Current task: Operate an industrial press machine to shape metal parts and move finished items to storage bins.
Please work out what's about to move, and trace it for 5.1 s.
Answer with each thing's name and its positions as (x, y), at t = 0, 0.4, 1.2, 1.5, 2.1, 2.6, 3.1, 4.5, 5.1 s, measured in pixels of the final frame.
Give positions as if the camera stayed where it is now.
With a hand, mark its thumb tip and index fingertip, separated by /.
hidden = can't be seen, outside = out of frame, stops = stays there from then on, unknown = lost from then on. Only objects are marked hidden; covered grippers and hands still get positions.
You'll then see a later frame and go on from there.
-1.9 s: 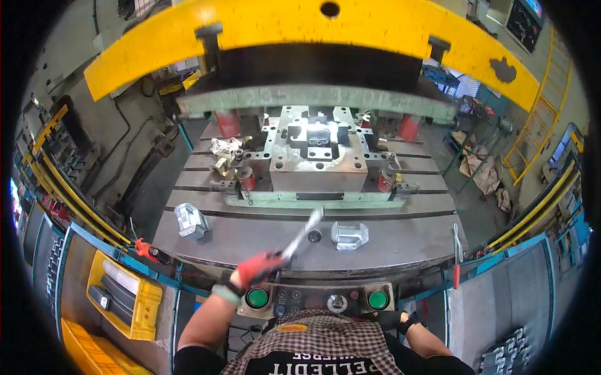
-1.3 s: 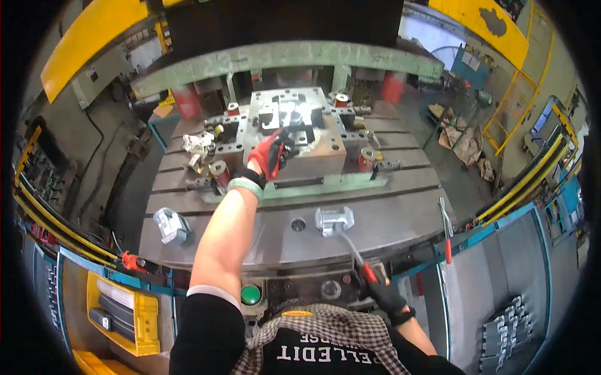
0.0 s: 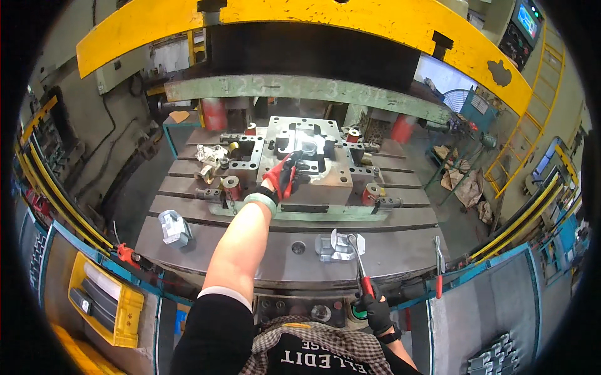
red-handled metal pliers: (292, 166) (300, 163) (285, 200) (248, 270) (237, 276) (258, 306) (263, 321) (293, 176) (284, 174)
red-handled curved tongs: (362, 270) (359, 272) (368, 272) (366, 240) (318, 150) (325, 252) hidden (341, 326) (357, 273)
stamped metal bracket: (309, 146) (308, 147) (306, 164) (261, 236) (251, 243) stops
stamped metal bracket: (347, 245) (345, 247) (354, 242) (344, 210) (305, 144) (308, 149) (308, 149) (308, 149) (308, 141)
left hand: (297, 153)/(306, 160) (300, 152)/(303, 164) (282, 211)/(294, 211) (248, 289)/(254, 282) (237, 290)/(244, 291) (248, 326)/(245, 309) (251, 335)/(248, 318) (284, 186)/(292, 186) (277, 178)/(287, 181)
right hand: (364, 296)/(365, 283) (362, 298)/(362, 286) (373, 296)/(372, 284) (373, 269)/(370, 254) (319, 162)/(317, 164) (343, 262)/(335, 265) (353, 325)/(354, 323) (353, 336)/(348, 328) (359, 297)/(358, 284)

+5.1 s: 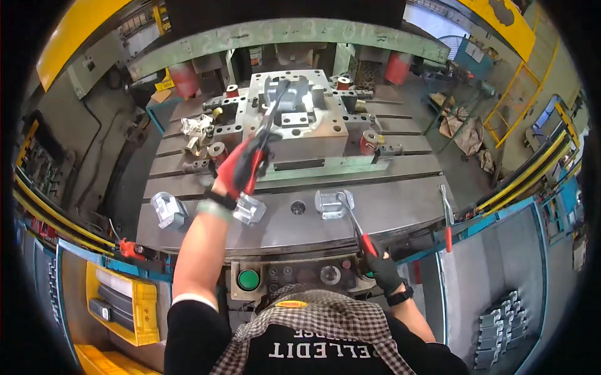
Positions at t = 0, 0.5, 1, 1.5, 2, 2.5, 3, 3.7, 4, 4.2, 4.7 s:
red-handled metal pliers: (264, 133) (219, 238) (244, 245) (243, 253) (270, 287) (273, 290) (273, 292) (278, 204) (278, 127) (279, 115) (238, 220)
red-handled curved tongs: (360, 231) (354, 222) (329, 155) (303, 105) (339, 267) hidden hidden hidden (352, 285) (355, 259) (349, 229)
stamped metal bracket: (286, 94) (238, 212) (228, 213) (226, 209) (232, 207) stops
stamped metal bracket: (333, 203) (327, 202) (298, 127) (286, 100) (287, 103) (287, 103) (287, 103) (287, 103) (287, 103) (289, 97) (251, 174)
left hand: (257, 139)/(269, 140) (213, 258)/(219, 247) (252, 254)/(257, 247) (246, 274)/(250, 265) (259, 308)/(251, 286) (267, 307)/(259, 289) (264, 308)/(259, 289) (270, 225)/(273, 223) (277, 114)/(288, 118) (277, 111)/(285, 116) (239, 242)/(249, 234)
right hand: (365, 257)/(362, 242) (364, 245)/(361, 230) (343, 188)/(340, 171) (304, 112)/(303, 117) (367, 275)/(364, 266) (360, 288)/(365, 279) (362, 291)/(366, 284) (363, 299)/(361, 294) (368, 300)/(359, 284) (370, 281)/(364, 270) (356, 249)/(353, 235)

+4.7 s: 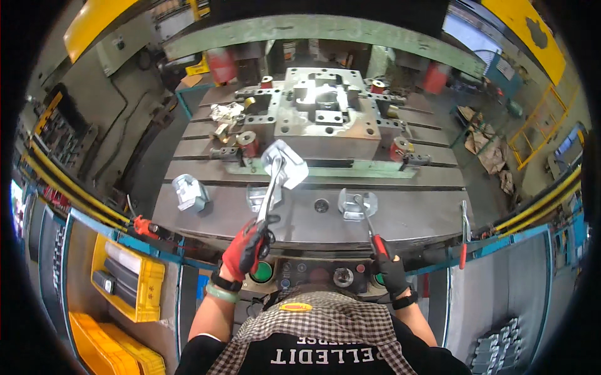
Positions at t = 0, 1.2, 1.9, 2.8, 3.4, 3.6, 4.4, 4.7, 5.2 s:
red-handled metal pliers: (265, 208) (297, 230) (283, 230) (306, 207) (280, 217) (287, 240) (281, 286) (281, 287) (285, 284)
red-handled curved tongs: (372, 232) (348, 100) (341, 182) (368, 220) (369, 237) (364, 270) hidden hidden hidden
stamped metal bracket: (285, 164) (257, 199) (257, 196) (252, 201) (244, 202) (249, 197) stops
stamped metal bracket: (357, 204) (330, 93) (325, 98) stops
left hand: (262, 230)/(274, 223) (303, 242)/(312, 238) (286, 237)/(310, 234) (292, 194)/(305, 201) (289, 223)/(296, 215) (295, 260)/(289, 245) (269, 301)/(267, 284) stops
right hand: (376, 253)/(374, 239) (355, 111)/(350, 112) (367, 203)/(352, 198) (381, 250)/(376, 235) (379, 262)/(370, 257) (385, 285)/(379, 279) (373, 290)/(375, 280) (373, 289)/(375, 281) (374, 293)/(376, 291)

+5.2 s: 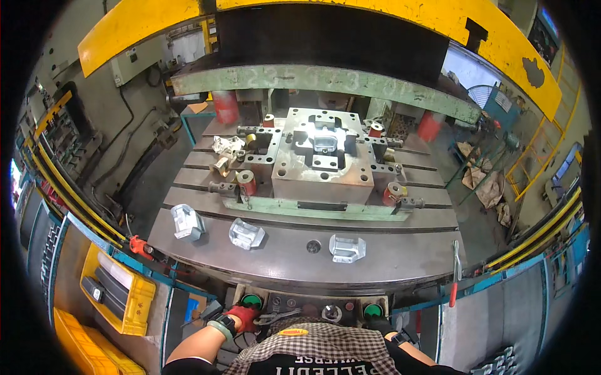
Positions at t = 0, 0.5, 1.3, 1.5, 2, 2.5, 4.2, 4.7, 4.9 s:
red-handled metal pliers: (274, 317) (275, 316) (293, 251) (314, 177) (319, 159) (256, 243) (272, 311) stops
red-handled curved tongs: hidden hidden hidden (351, 330) (358, 301) (360, 276) (345, 305) hidden hidden
stamped metal bracket: (325, 142) (325, 142) (325, 142) (325, 142) (327, 139) (278, 204) (246, 232) stops
left hand: (260, 331)/(258, 314) (259, 330)/(259, 314) (284, 271)/(289, 259) (300, 181)/(314, 189) (318, 151)/(324, 158) (251, 259)/(267, 257) (261, 328)/(257, 308) stops
right hand: (362, 329)/(365, 328) (365, 327)/(366, 326) (363, 340)/(363, 337) (362, 339)/(360, 335) (363, 328)/(364, 310) (352, 299)/(356, 285) (367, 309)/(370, 304) (363, 330)/(365, 326) (363, 329)/(365, 326)

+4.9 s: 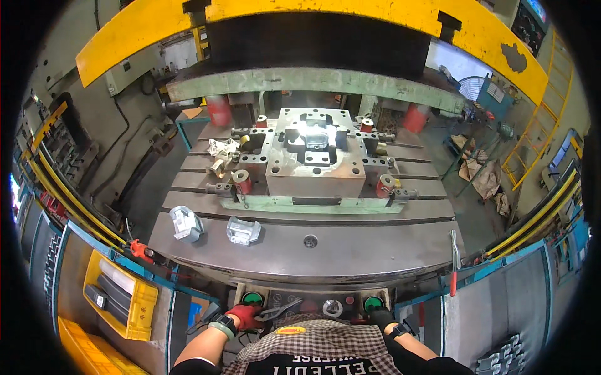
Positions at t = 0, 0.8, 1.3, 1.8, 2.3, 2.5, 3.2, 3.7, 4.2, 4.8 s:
red-handled metal pliers: (276, 312) (280, 303) (304, 158) (309, 159) (319, 143) (304, 164) (227, 261) (249, 280) (247, 260) hidden
red-handled curved tongs: hidden hidden hidden (353, 310) (351, 313) (353, 314) (352, 287) (343, 290) (347, 294) (347, 294)
stamped metal bracket: (316, 140) (316, 140) (316, 140) (316, 140) (326, 123) (319, 137) (243, 234) stops
left hand: (264, 326)/(259, 310) (267, 321)/(263, 304) (306, 150)/(313, 157) (313, 140)/(316, 154) (316, 139)/(320, 150) (293, 179)/(302, 174) (227, 270)/(237, 270) (249, 287)/(254, 294) (242, 287)/(248, 298) (313, 316)/(313, 325)
right hand: (365, 323)/(367, 320) (366, 326)/(369, 318) (366, 327)/(367, 325) (369, 323)/(369, 318) (369, 325)/(369, 318) (367, 325)/(366, 318) (366, 304)/(363, 299) (343, 306)/(347, 299) (346, 350)/(347, 349) outside

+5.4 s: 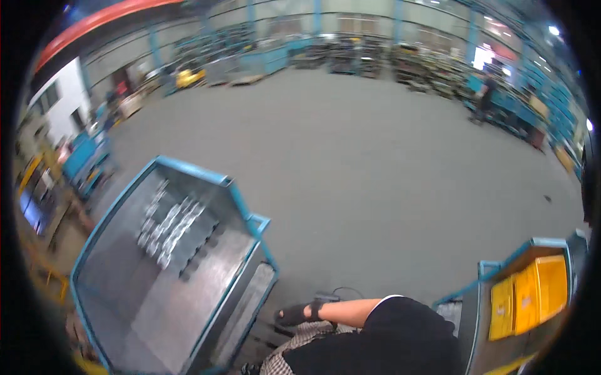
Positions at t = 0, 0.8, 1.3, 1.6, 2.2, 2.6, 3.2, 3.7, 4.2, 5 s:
stack of nested metal brackets: (173, 261) (173, 261) (173, 261) (171, 262) (181, 302) (173, 321) hidden hidden hidden hidden
left hand: (233, 362)/(241, 358) (168, 292)/(180, 287) (170, 268)/(180, 276) (176, 263)/(180, 271) (184, 306)/(186, 307) (179, 332)/(180, 326) unknown
right hand: (279, 326)/(283, 324) (301, 324)/(301, 323) (318, 335)/(317, 333) (310, 340)/(319, 339) (310, 308)/(317, 308) (313, 274)/(315, 278) (253, 264)/(257, 267) (277, 267)/(280, 268) (238, 225)/(234, 214) (232, 184)/(220, 168)

